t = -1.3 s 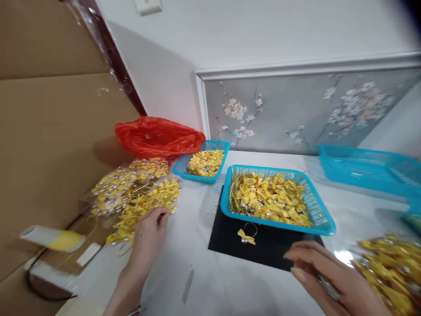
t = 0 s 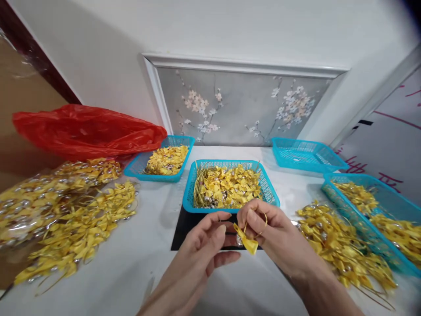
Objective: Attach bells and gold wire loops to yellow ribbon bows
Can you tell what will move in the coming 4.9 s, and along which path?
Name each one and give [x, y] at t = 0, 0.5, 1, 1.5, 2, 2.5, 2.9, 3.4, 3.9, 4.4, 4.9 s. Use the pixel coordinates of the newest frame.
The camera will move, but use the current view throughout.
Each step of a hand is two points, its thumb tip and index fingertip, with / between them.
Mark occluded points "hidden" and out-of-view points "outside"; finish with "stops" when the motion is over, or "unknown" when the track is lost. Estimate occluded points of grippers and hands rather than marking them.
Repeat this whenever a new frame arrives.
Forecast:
yellow ribbon bow with bell and gold loop: [246, 241] [248, 234] [275, 210] hidden hidden hidden hidden hidden hidden hidden hidden
yellow ribbon bow with bell and gold loop: hidden hidden hidden hidden hidden [241, 217] [229, 236] [231, 234] [235, 241] [231, 236] [237, 250]
left hand: [227, 225]/[234, 218] [250, 236]/[239, 216] [250, 236]/[243, 220] [233, 223]/[234, 223] [227, 226]/[229, 228] [226, 225]/[227, 219] [226, 227]/[227, 236] [223, 222]/[225, 231] [232, 236]/[230, 236] [225, 227]/[221, 228] [229, 240]/[228, 237]
right hand: [245, 212]/[244, 228] [252, 229]/[247, 223] [286, 217]/[276, 219] [292, 205]/[284, 200] [245, 194]/[245, 191] [243, 214]/[244, 224] [234, 227]/[231, 238] [239, 224]/[241, 239] [239, 220]/[233, 228] [240, 232]/[235, 238] [249, 236]/[242, 236]

